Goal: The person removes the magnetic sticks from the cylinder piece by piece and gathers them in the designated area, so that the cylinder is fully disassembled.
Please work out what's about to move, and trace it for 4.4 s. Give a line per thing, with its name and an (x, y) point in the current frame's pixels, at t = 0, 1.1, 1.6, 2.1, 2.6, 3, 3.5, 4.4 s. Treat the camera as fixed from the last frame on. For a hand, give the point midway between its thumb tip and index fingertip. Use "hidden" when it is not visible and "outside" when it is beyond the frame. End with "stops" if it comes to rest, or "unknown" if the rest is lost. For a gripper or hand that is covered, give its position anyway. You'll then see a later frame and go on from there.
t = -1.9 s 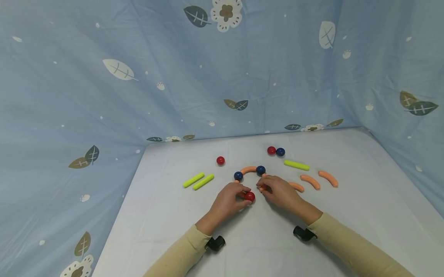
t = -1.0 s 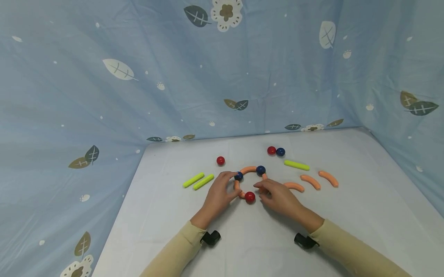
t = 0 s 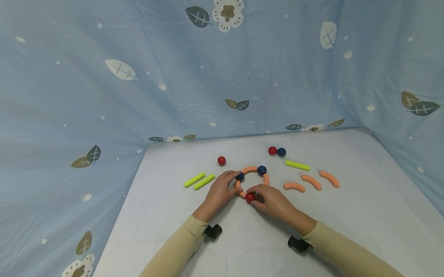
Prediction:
red magnetic ball: (250, 198) (278, 171) (275, 160) stops
dark blue magnetic ball: (240, 176) (240, 176) (240, 176) (240, 177) (239, 178) (238, 179) (242, 188) (241, 188)
dark blue magnetic ball: (262, 171) (262, 171) (262, 171) (262, 171) (262, 171) (258, 170) (253, 170) (253, 170)
curved orange magnetic stick: (239, 189) (239, 190) (239, 190) (239, 190) (241, 192) (242, 193) (252, 200) (251, 199)
curved orange magnetic stick: (250, 169) (250, 169) (250, 169) (250, 169) (250, 169) (247, 170) (243, 175) (243, 175)
right hand: (248, 201) (277, 173) (275, 162) (275, 162) (266, 173) (262, 173) (256, 172) (250, 199)

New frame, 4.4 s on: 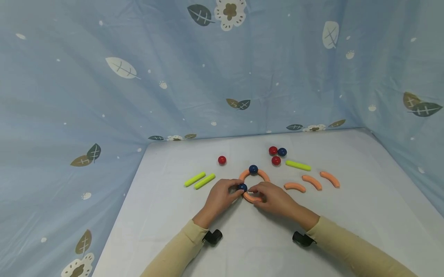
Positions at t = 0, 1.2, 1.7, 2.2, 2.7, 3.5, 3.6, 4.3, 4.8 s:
dark blue magnetic ball: (242, 188) (243, 188) (242, 188) (242, 188) (242, 188) (242, 189) (241, 190) (252, 199) (251, 200)
curved orange magnetic stick: (252, 199) (271, 198) (303, 191) (314, 193) stops
curved orange magnetic stick: (243, 175) (243, 175) (243, 175) (243, 175) (243, 175) (241, 176) (241, 177) (243, 186) (243, 188)
left hand: (243, 189) (243, 190) (243, 190) (243, 190) (243, 190) (241, 191) (240, 191) (249, 199) (242, 181)
right hand: (251, 199) (268, 199) (300, 191) (314, 196) (315, 195) (274, 197) (272, 197) (263, 199) (253, 200)

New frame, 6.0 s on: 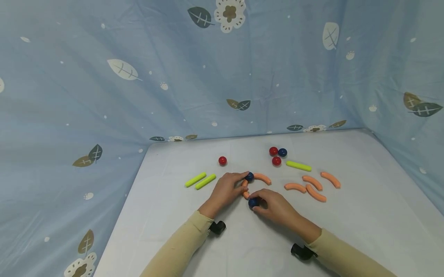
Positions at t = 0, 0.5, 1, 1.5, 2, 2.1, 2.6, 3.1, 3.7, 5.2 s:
dark blue magnetic ball: (253, 203) (264, 187) (264, 163) (260, 156) stops
dark blue magnetic ball: (250, 177) (249, 178) (248, 180) (248, 180) (248, 180) (248, 180) (248, 180) (248, 181) (246, 187) (245, 188)
curved orange magnetic stick: (245, 189) (245, 190) (244, 193) (243, 193) (243, 193) (243, 193) (244, 193) (243, 194) (241, 201) (237, 203)
curved orange magnetic stick: (263, 178) (260, 177) (262, 181) (261, 181) (262, 181) (262, 181) (262, 181) (260, 182) (258, 187) (267, 179)
left hand: (248, 181) (247, 182) (246, 185) (246, 185) (246, 185) (246, 185) (246, 186) (246, 187) stops
right hand: (251, 205) (262, 189) (262, 164) (258, 157) (258, 158) (258, 158) (259, 162) (261, 176) (257, 187) (262, 180)

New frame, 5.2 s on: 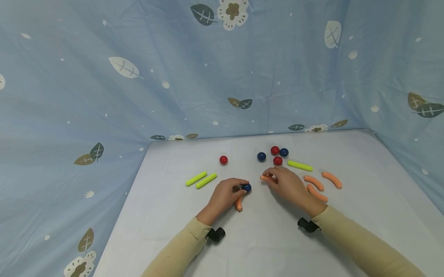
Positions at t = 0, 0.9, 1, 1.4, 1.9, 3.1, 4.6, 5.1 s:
dark blue magnetic ball: (246, 188) (246, 188) (246, 187) (247, 188) (251, 188) (252, 188) (254, 164) (255, 165)
curved orange magnetic stick: (239, 202) (239, 202) (239, 202) (239, 202) (239, 203) (240, 190) stops
curved orange magnetic stick: (268, 178) (274, 174) stops
right hand: (263, 180) (273, 175) (273, 175) (270, 178) (262, 186) (249, 191) (251, 165) (252, 165)

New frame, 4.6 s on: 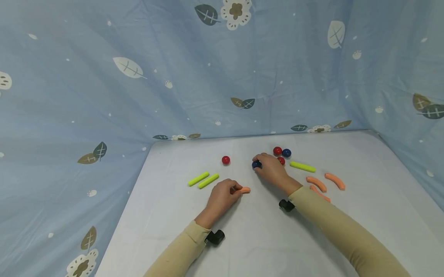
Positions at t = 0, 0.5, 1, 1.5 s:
curved orange magnetic stick: (242, 190) (242, 191) (240, 189) (222, 185)
left hand: (241, 193) (241, 194) (238, 191) (223, 187)
right hand: (254, 166) (254, 165) (258, 174) (258, 188)

